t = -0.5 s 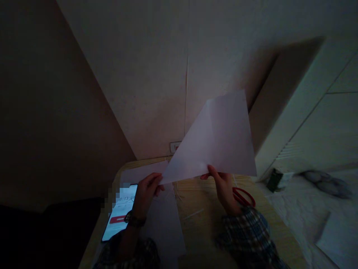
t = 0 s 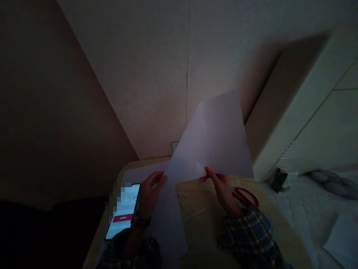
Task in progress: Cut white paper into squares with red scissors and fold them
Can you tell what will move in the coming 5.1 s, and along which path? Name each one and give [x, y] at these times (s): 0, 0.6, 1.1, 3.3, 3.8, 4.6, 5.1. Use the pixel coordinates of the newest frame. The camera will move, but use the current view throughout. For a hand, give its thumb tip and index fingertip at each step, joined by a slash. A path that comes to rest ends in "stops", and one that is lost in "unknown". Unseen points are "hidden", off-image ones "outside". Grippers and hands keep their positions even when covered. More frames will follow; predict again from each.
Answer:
white paper sheet with diagonal edge: [211, 143] [203, 149] [191, 154] [179, 178] [179, 181] [177, 184] [177, 187]
right hand: [203, 169]/[201, 166] [200, 170]/[198, 167] [194, 176]/[193, 173] [191, 189]/[189, 193] [191, 191]/[188, 191] [191, 194]/[188, 193] [191, 195]/[188, 193]

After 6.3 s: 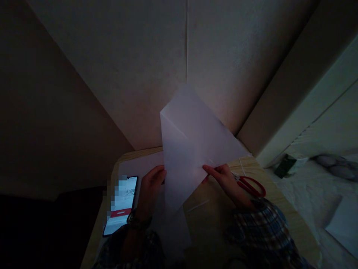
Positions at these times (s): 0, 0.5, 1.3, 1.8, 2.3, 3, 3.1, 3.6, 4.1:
white paper sheet with diagonal edge: [191, 142] [204, 133] [218, 133] [220, 133] [217, 133] [210, 131] [205, 129] [207, 127] [210, 130]
left hand: [164, 168]/[164, 169] [168, 169]/[167, 165] [170, 170]/[170, 170] [170, 170]/[169, 167] [164, 168]/[162, 164] [159, 166]/[158, 162] [158, 166]/[157, 162] [158, 166]/[157, 163] [158, 165]/[158, 165]
right hand: [200, 166]/[198, 166] [206, 160]/[204, 158] [212, 157]/[210, 153] [212, 157]/[211, 152] [209, 158]/[207, 155] [207, 159]/[203, 155] [208, 158]/[203, 155] [211, 157]/[206, 153] [213, 155]/[208, 152]

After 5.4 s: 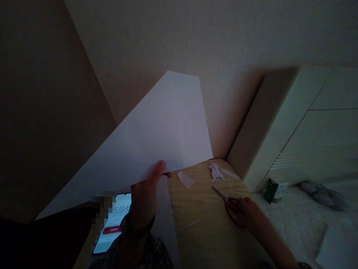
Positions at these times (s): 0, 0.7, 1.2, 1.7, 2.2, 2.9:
white paper sheet with diagonal edge: [154, 134] [135, 132] [138, 113] [133, 108] [131, 127] [143, 135]
red-handled scissors: [229, 203] [216, 201] [193, 207] [200, 213] [185, 199] [184, 192]
left hand: [162, 161]/[163, 175] [148, 153]/[138, 149] [147, 159]/[132, 162] [152, 163]/[142, 165] [158, 166]/[158, 177] [166, 169]/[163, 170]
right hand: [230, 204]/[231, 204] [213, 208]/[213, 200] [178, 219]/[187, 209] [195, 221]/[189, 208] [174, 206]/[174, 197] [173, 195]/[176, 197]

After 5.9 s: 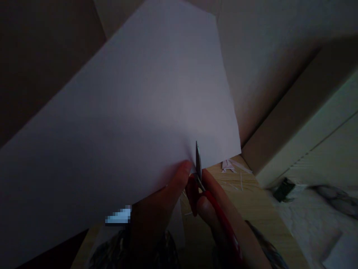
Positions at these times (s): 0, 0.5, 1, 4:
white paper sheet with diagonal edge: [134, 120] [135, 113] [138, 116] [152, 125]
left hand: [188, 158]/[208, 190] [185, 158]/[191, 175] [180, 156]/[190, 179] [192, 168]/[187, 197]
right hand: [191, 195]/[193, 195] [194, 195]/[192, 194] [193, 198]/[189, 195] [202, 205]/[195, 202]

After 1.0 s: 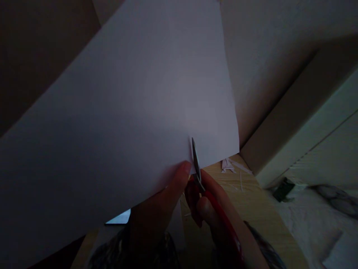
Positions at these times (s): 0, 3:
white paper sheet with diagonal edge: [137, 116] [152, 125]
left hand: [180, 156]/[190, 179] [192, 169]/[187, 198]
right hand: [193, 199]/[189, 196] [202, 206]/[195, 203]

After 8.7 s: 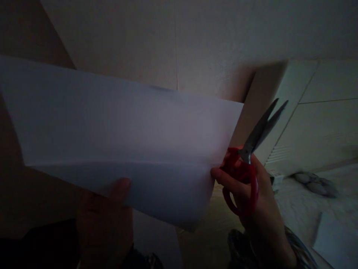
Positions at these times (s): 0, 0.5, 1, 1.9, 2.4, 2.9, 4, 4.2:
white paper sheet with diagonal edge: [143, 149] [134, 152] [166, 159] [160, 179] [183, 179] [167, 166] [170, 151] [173, 164]
red-handled scissors: [248, 158] [249, 162] [244, 168] [255, 163] [231, 172] hidden [215, 192] [215, 192]
right hand: [210, 165]/[225, 160] [207, 169]/[220, 161] [213, 173]/[223, 165] [234, 167]/[233, 162] [219, 172]/[222, 173] [205, 186]/[204, 180] [179, 200]/[171, 177] [214, 165]/[217, 150]

